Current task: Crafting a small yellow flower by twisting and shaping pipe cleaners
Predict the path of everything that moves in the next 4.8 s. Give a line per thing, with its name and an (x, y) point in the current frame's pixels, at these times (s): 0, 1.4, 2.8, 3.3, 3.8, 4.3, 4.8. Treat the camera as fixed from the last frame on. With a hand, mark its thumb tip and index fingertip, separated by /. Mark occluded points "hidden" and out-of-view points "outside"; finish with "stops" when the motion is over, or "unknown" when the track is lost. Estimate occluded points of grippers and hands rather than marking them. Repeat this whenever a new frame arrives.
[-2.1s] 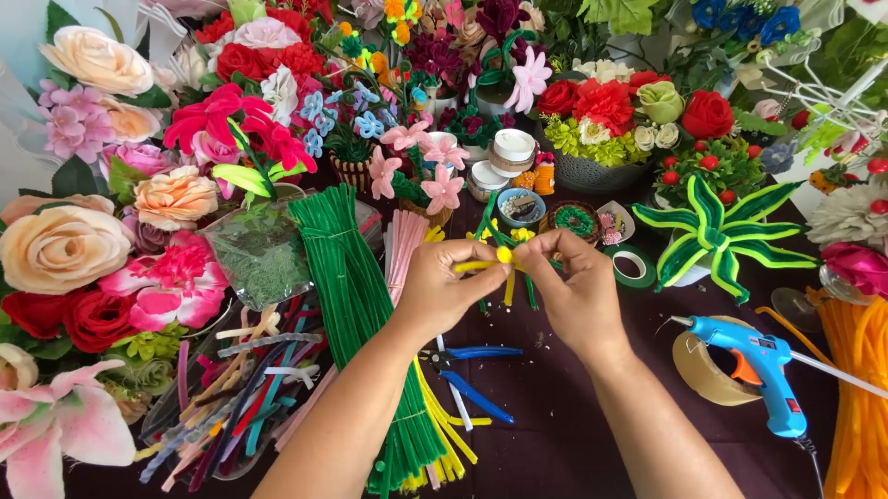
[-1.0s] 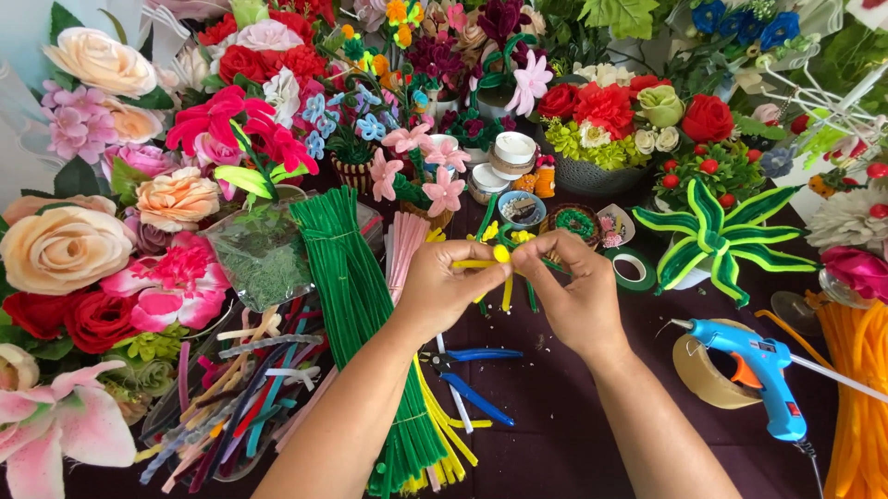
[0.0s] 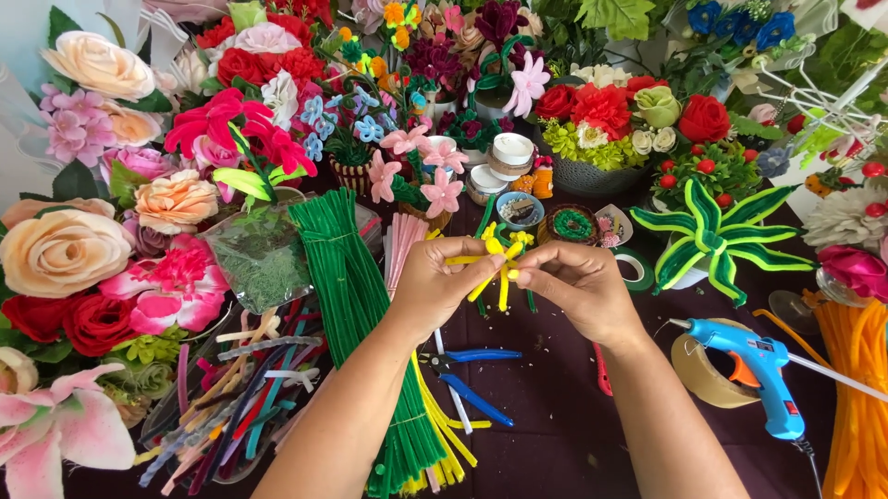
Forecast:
yellow pipe cleaner flower with green stem: (501, 256) (508, 257) (494, 253) (505, 267) (503, 256) (502, 248) (489, 237)
left hand: (502, 261)/(505, 252) (505, 271)/(505, 265) (494, 259)/(494, 257) (503, 269)/(508, 269) (504, 262)/(505, 265) (496, 257)/(498, 254) (497, 246)/(493, 222)
right hand: (521, 277)/(517, 272) (509, 270)/(510, 266) (519, 254)/(513, 248) (521, 272)/(516, 276) (518, 262)/(515, 267) (522, 248)/(515, 258) (519, 256)/(519, 254)

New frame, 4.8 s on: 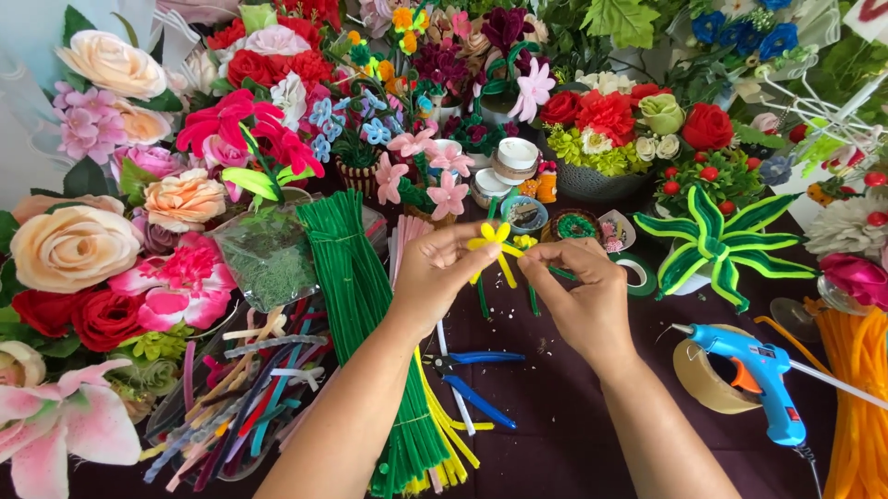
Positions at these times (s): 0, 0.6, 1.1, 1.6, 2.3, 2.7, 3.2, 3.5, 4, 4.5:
yellow pipe cleaner flower with green stem: (495, 241) (501, 254) (511, 256) (515, 255) (515, 255) (510, 250) (513, 251) (517, 253) (507, 251) (516, 267)
left hand: (504, 250)/(500, 226) (499, 257)/(504, 248) (508, 256)/(511, 258) (513, 259)/(517, 258) (515, 259)/(520, 258) (509, 251)/(515, 251) (512, 258)/(516, 258) (517, 261)/(519, 258) (502, 256)/(506, 249) (511, 269)/(519, 258)
right hand: (524, 260)/(524, 259) (528, 277)/(513, 267) (522, 280)/(521, 278) (523, 269)/(524, 264) (518, 265)/(521, 265) (514, 267)/(520, 253) (523, 260)/(522, 259) (524, 263)/(522, 268) (527, 252)/(520, 247) (543, 278)/(527, 272)

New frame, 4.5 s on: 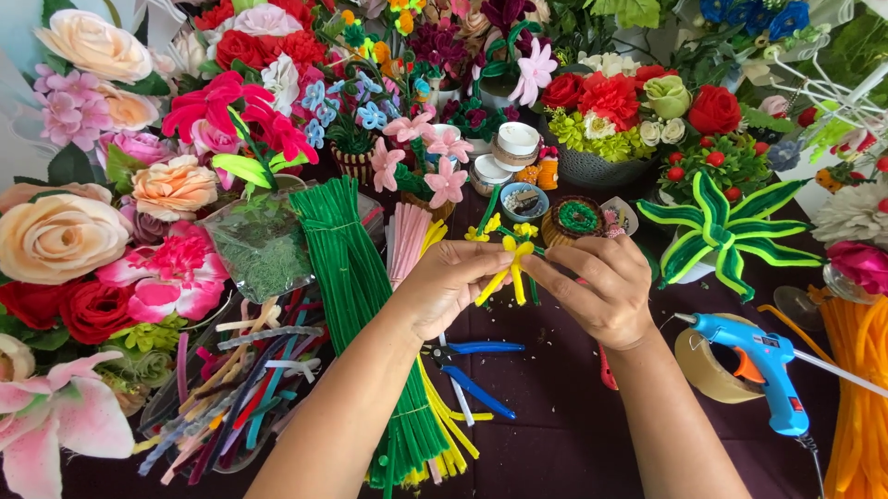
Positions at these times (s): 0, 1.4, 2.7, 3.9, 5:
right hand: (543, 267)/(526, 262) (561, 225)/(539, 228) (522, 244)/(514, 243) (516, 279)/(512, 270) (520, 256)/(524, 253)

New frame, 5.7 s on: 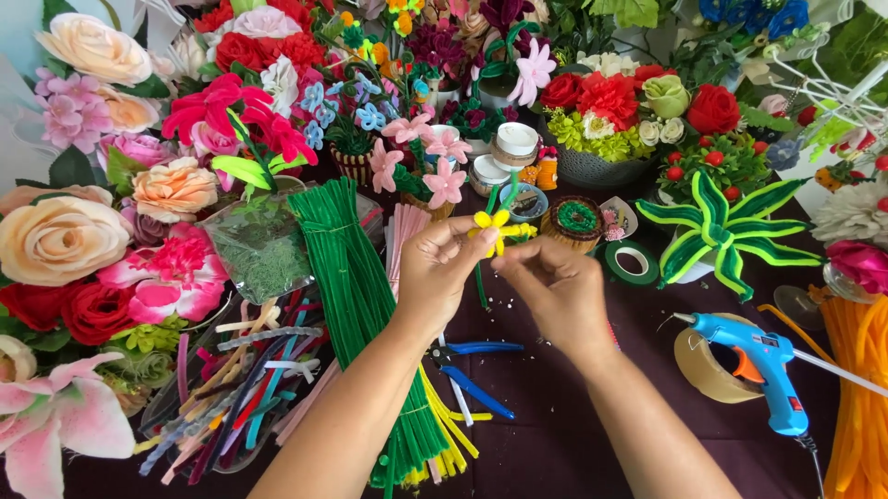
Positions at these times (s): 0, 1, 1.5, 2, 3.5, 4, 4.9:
yellow pipe cleaner flower with green stem: (493, 229) (516, 239) (505, 242) (510, 259) (510, 241) (498, 232) (507, 235)
left hand: (497, 230)/(496, 218) (513, 251)/(516, 245) (500, 248)/(501, 242) (504, 263)/(511, 258) (507, 248)/(510, 245) (498, 237)/(492, 235) (511, 246)/(507, 233)
right hand: (502, 259)/(501, 256) (523, 247)/(522, 254) (524, 243)/(521, 235) (526, 270)/(513, 266) (528, 242)/(526, 252) (497, 256)/(515, 243) (523, 246)/(522, 262)

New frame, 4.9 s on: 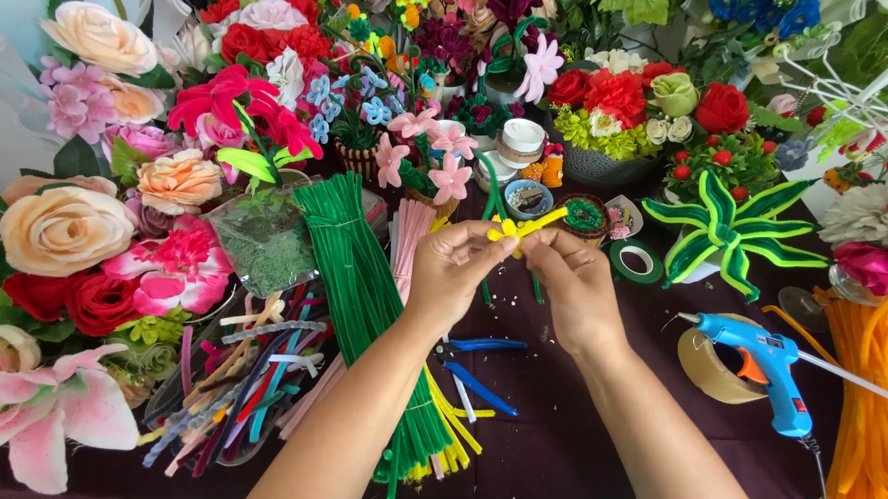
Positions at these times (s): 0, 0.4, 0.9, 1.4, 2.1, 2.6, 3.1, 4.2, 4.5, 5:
yellow pipe cleaner flower with green stem: (512, 233) (504, 228) (505, 230) (502, 231) (513, 247) (514, 246) (516, 244) (512, 241) (515, 243) (521, 250)
left hand: (516, 245)/(512, 231) (510, 236)/(503, 224) (509, 236)/(504, 226) (504, 234)/(502, 225) (509, 253)/(520, 243) (508, 240)/(520, 233) (519, 252)/(526, 237) (514, 251)/(516, 238) (513, 254)/(516, 239) (521, 264)/(525, 247)
right hand: (528, 245)/(527, 260) (512, 240)/(513, 249) (525, 232)/(525, 232) (541, 227)/(523, 213) (541, 267)/(521, 260) (525, 260)/(525, 255) (522, 260)/(526, 256) (527, 244)/(527, 241) (528, 248)/(525, 247) (530, 255)/(527, 266)

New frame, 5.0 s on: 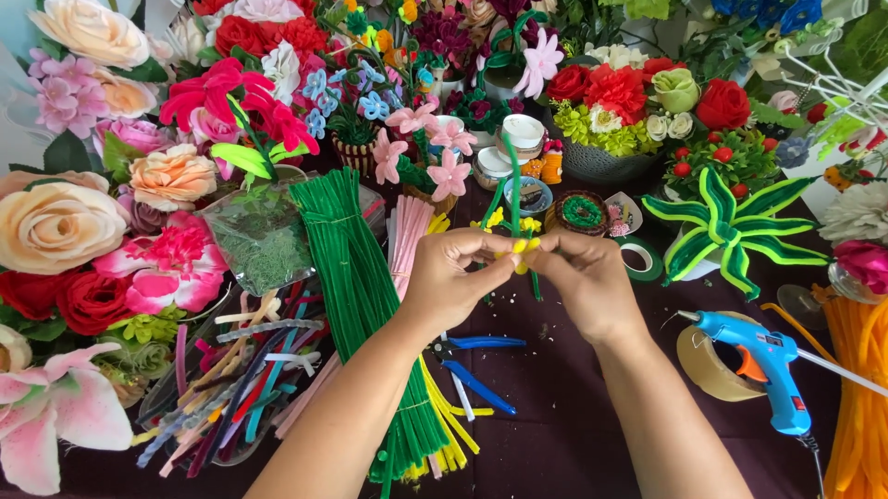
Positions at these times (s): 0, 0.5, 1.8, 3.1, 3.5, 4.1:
yellow pipe cleaner flower with green stem: (520, 247) (509, 247) (518, 246) (490, 229) (454, 206) (477, 220)
left hand: (519, 261)/(524, 244) (506, 257)/(509, 245) (516, 257)/(520, 246) (489, 234)/(495, 228) (447, 205)/(453, 197) (471, 220)/(480, 211)
right hand: (529, 252)/(526, 263) (525, 250)/(519, 246) (526, 251)/(526, 252) (497, 247)/(483, 244) (507, 247)/(487, 242) (514, 235)/(501, 230)

